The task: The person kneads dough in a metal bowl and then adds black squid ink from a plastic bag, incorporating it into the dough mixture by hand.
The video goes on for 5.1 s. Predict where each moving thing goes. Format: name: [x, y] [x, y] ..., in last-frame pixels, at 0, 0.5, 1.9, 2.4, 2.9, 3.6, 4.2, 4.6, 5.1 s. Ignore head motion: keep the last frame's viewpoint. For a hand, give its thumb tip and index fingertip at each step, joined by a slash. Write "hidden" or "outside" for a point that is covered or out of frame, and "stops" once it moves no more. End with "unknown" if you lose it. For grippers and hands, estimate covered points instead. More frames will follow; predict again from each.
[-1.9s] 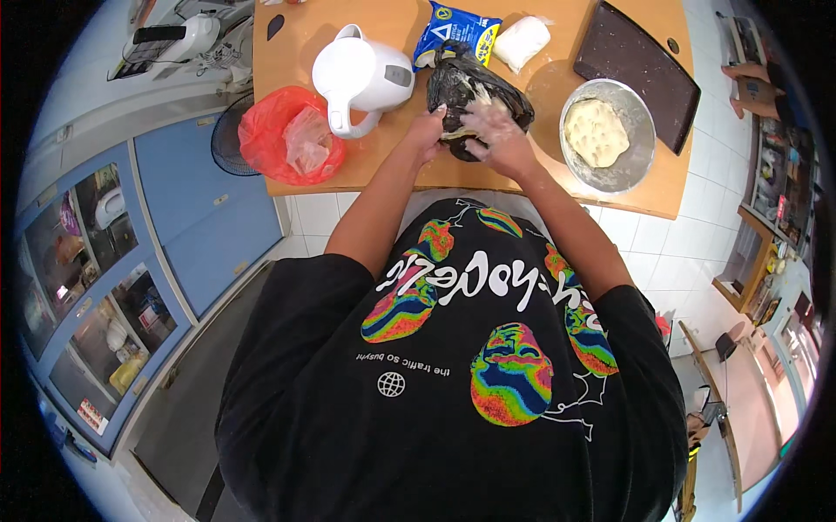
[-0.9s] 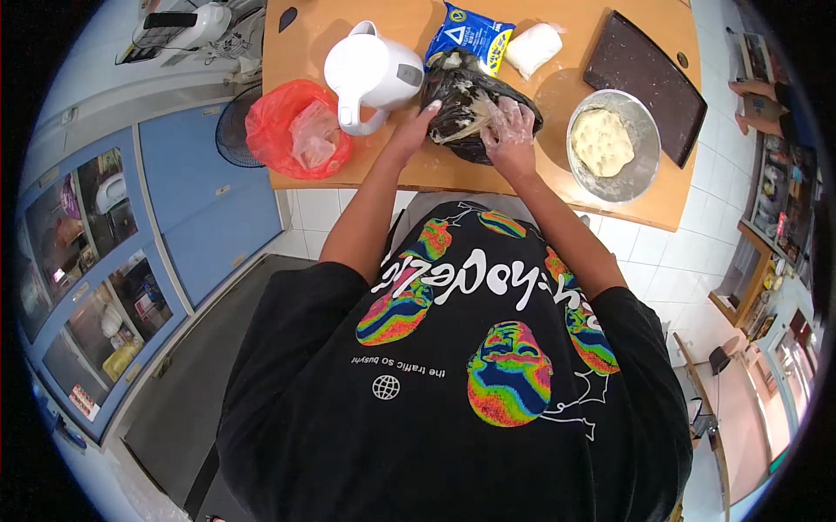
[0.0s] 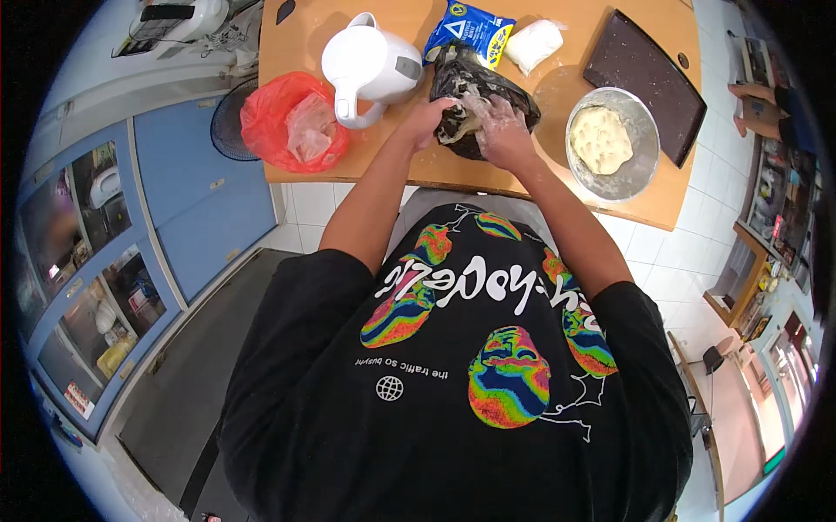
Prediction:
sticky beige dough lump: [473, 112] [470, 116] [474, 115] [481, 118] [471, 113] [472, 113] [502, 109] [490, 109] [487, 111]
left hand: [454, 99]/[460, 100] [452, 99]/[464, 99] [433, 98]/[452, 97] [424, 108]/[442, 106] [422, 104]/[437, 103] [420, 103]/[428, 102] [477, 135]/[474, 113] [480, 140]/[481, 136] [466, 157]/[470, 154]
right hand: [482, 122]/[475, 96] [473, 114]/[468, 102] [478, 105]/[486, 83] [497, 101]/[496, 95] [482, 126]/[483, 103] [500, 121]/[485, 103] [525, 119]/[523, 94] [513, 123]/[502, 98] [514, 102]/[515, 80]

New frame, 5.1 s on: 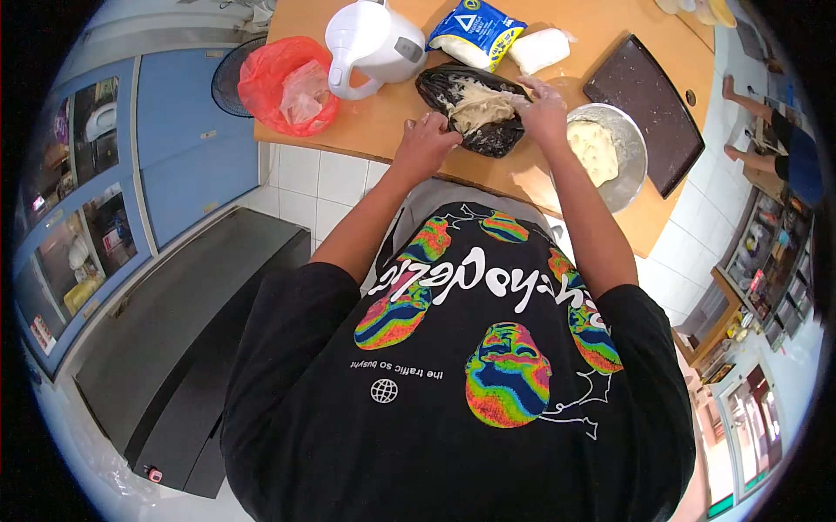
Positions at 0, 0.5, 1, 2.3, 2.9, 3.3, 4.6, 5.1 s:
black plastic bag: [473, 110] [470, 112] [471, 115] [503, 112] [605, 173] [598, 159] [591, 162] [586, 170]
sticky beige dough lump: [481, 106] [472, 109] [483, 108] [508, 95] hidden hidden [603, 140] [598, 145]
left hand: [450, 146]/[455, 144] [446, 167]/[447, 166] [434, 134]/[420, 122] [454, 127]/[462, 109] [560, 170]/[565, 145] [579, 143]/[580, 121] [577, 161]/[572, 157] [581, 164]/[572, 146]
right hand: [509, 102]/[516, 82] [488, 118]/[489, 89] [498, 129]/[520, 100] [559, 121]/[554, 102] [653, 180]/[648, 172] [621, 150]/[621, 151] [604, 184]/[606, 182] [611, 178]/[615, 170]

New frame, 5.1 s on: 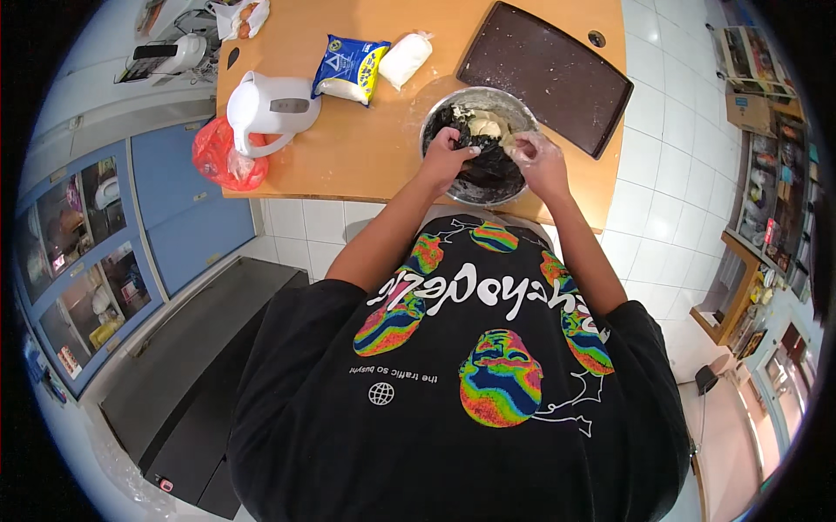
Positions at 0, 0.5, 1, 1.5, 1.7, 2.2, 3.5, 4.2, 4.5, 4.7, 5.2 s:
black plastic bag: [481, 155] [476, 155] [475, 163] [472, 161] [471, 160] [464, 153] [462, 152] stops
left hand: [477, 152]/[464, 137] [470, 167]/[456, 146] [481, 173]/[450, 139] [465, 166]/[447, 135] [465, 164]/[446, 140] [474, 163]/[470, 151] [464, 155]/[463, 134] [461, 155]/[463, 136] [459, 156]/[459, 138] [460, 159]/[460, 141] [456, 161]/[456, 145]
right hand: [505, 154]/[512, 145] [501, 149]/[504, 139] [496, 154]/[511, 138] [498, 154]/[505, 138] [494, 157]/[504, 143] [495, 158]/[504, 147] [499, 160]/[494, 144] [487, 164]/[485, 156] [504, 153]/[502, 142] [496, 169]/[491, 145] [489, 162]/[490, 141]

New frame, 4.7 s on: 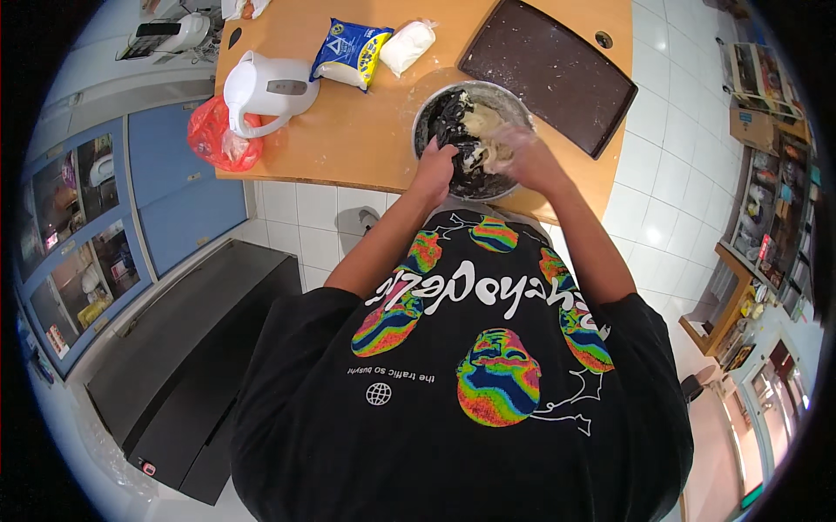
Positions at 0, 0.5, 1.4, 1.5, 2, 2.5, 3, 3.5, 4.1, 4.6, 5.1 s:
black plastic bag: [458, 140] [456, 138] [452, 136] [449, 137] [451, 136] [450, 141] [447, 135] [444, 135] [446, 136] [446, 134] [443, 129]
left hand: [457, 148]/[458, 131] [452, 151]/[453, 135] [448, 149]/[451, 133] [443, 146]/[446, 132] [439, 139]/[437, 124] [447, 143]/[442, 133] [458, 154]/[442, 138] [455, 155]/[437, 140] [453, 156]/[438, 139] [453, 153]/[439, 136] [445, 143]/[431, 127]
right hand: [492, 161]/[489, 137] [486, 153]/[489, 132] [486, 156]/[482, 137] [490, 154]/[486, 137] [475, 162]/[474, 148] [492, 156]/[497, 135] [493, 154]/[498, 124] [504, 171]/[505, 135] [492, 150]/[496, 120] [476, 163]/[472, 141] [471, 164]/[468, 149]

